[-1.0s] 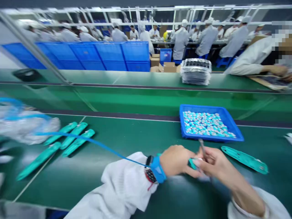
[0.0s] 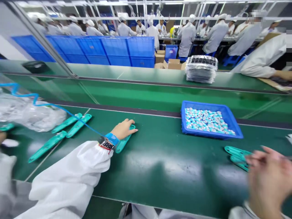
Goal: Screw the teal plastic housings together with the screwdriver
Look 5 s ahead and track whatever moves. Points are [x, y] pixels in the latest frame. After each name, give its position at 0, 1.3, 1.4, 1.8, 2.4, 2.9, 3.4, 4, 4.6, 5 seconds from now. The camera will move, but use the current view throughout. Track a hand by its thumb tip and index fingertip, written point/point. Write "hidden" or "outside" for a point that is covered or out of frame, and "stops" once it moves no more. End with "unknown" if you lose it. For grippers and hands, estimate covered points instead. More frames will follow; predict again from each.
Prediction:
metal screwdriver: hidden [192, 143] [193, 144] [209, 146] [203, 148] [200, 146] [205, 153] [206, 179] [203, 169] [208, 135]
teal plastic housing: [125, 138] [176, 154] [177, 154] [177, 153] [176, 155] [176, 155] [178, 157] [177, 157] [178, 157] [178, 154]
left hand: [137, 129]/[134, 124] [186, 139]/[181, 140] [186, 139]/[181, 140] [186, 139]/[181, 140] [187, 138]/[182, 138] [187, 138]/[182, 138] [188, 139]/[183, 140] [188, 139]/[185, 137] [190, 138]/[186, 136] [191, 135]/[185, 138]

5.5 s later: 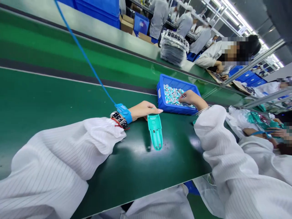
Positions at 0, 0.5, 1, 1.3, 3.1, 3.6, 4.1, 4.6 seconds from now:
metal screwdriver: [182, 94] [190, 119] [186, 131] [185, 134] [191, 133] [198, 126] [191, 124] [191, 122]
teal plastic housing: [155, 130] [151, 141] [162, 141] [161, 142] hidden [211, 144] stops
teal plastic housing: hidden hidden hidden hidden [27, 138] [153, 139] [156, 140] [157, 141]
small teal and white tip piece: hidden [183, 116] [173, 134] [173, 136] hidden hidden hidden hidden
left hand: [165, 112]/[157, 116] [178, 134]/[167, 133] [183, 155]/[170, 153] [181, 156]/[171, 153] [65, 122]/[56, 106] [164, 123]/[158, 123] stops
right hand: [178, 100]/[181, 100] [183, 116]/[179, 112] [174, 131]/[173, 132] [173, 133]/[176, 136] [201, 124]/[197, 121] [215, 112]/[199, 133] [205, 108]/[194, 129] [196, 115]/[182, 131]

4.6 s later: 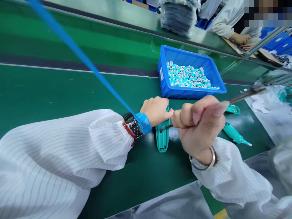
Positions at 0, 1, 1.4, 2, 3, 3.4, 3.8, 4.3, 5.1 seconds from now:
metal screwdriver: [214, 108] [215, 108] [215, 120] [218, 145] [208, 137] [229, 136] [203, 70] [192, 76] [224, 110]
teal plastic housing: [163, 131] [163, 129] [164, 128] [166, 126] [167, 125] [162, 123] [161, 123] [163, 119] [168, 128]
left hand: [172, 109]/[165, 110] [172, 108]/[165, 108] [171, 109]/[165, 109] [171, 109]/[165, 108] [171, 105]/[164, 105] [168, 105]/[161, 107] [168, 105]/[161, 107] [170, 104]/[165, 108] [208, 149]/[189, 146]
right hand: [227, 95]/[197, 122] [244, 91]/[212, 117] [245, 108]/[213, 127] [246, 143]/[213, 159] [223, 134]/[200, 148] [258, 135]/[222, 148] [196, 76]/[202, 73] [186, 84]/[188, 83] [211, 117]/[208, 115]

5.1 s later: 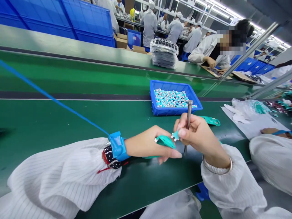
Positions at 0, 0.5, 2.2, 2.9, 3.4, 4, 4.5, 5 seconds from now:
metal screwdriver: [188, 127] [191, 131] hidden [184, 128] [176, 125] [174, 127] [181, 122] [180, 126]
teal plastic housing: [162, 145] [160, 161] [187, 128] stops
teal plastic housing: hidden hidden [13, 153] [154, 148] [155, 149] [156, 152] stops
small teal and white tip piece: [176, 136] [174, 148] hidden hidden hidden hidden hidden hidden
left hand: [183, 158]/[170, 157] [181, 184]/[174, 181] [52, 136]/[50, 126] [163, 133]/[158, 130] stops
right hand: [178, 132]/[181, 131] [174, 154]/[185, 146] unknown

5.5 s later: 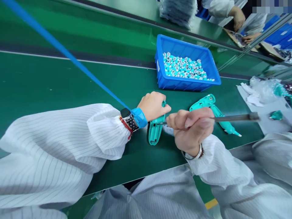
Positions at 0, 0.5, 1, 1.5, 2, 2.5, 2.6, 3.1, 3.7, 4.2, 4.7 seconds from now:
metal screwdriver: [205, 120] [208, 129] [204, 135] [203, 120] [200, 119] [190, 68] [182, 70] [171, 66] [184, 69] [189, 105] [186, 116]
teal plastic housing: [156, 125] [159, 123] [159, 123] [159, 123] [158, 122] [152, 119] [152, 118] [153, 115] [150, 109] [157, 120] [156, 128]
small teal and white tip piece: hidden hidden hidden hidden hidden hidden hidden hidden [178, 77] [175, 117] [172, 125]
left hand: [167, 105]/[162, 108] [168, 103]/[163, 106] [168, 103]/[164, 106] [168, 105]/[163, 107] [168, 104]/[162, 107] [168, 106]/[165, 103] [167, 105]/[164, 102] [168, 96]/[159, 101] [177, 97]/[165, 106] [178, 134]/[162, 128] [178, 137]/[162, 133]
right hand: [214, 115]/[197, 127] [220, 124]/[201, 141] [201, 132]/[189, 145] [213, 112]/[196, 131] [205, 115]/[189, 131] [183, 76]/[183, 73] [178, 76]/[178, 74] [164, 72]/[166, 69] [177, 77]/[175, 77] [176, 120]/[173, 117] [172, 125]/[167, 120]

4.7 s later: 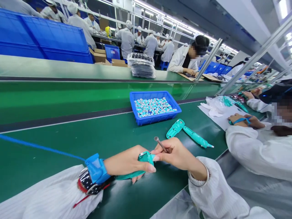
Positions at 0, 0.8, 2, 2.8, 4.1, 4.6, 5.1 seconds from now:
metal screwdriver: [162, 146] [198, 135] hidden [158, 138] [159, 136] stops
teal plastic housing: [139, 165] [185, 136] hidden hidden hidden hidden hidden
teal plastic housing: hidden hidden outside [147, 167] [150, 167] stops
left hand: [159, 168]/[146, 169] [184, 133]/[187, 128] outside [155, 145]/[149, 143] [153, 142]/[148, 143] stops
right hand: [151, 158]/[149, 154] [195, 135]/[194, 133] unknown

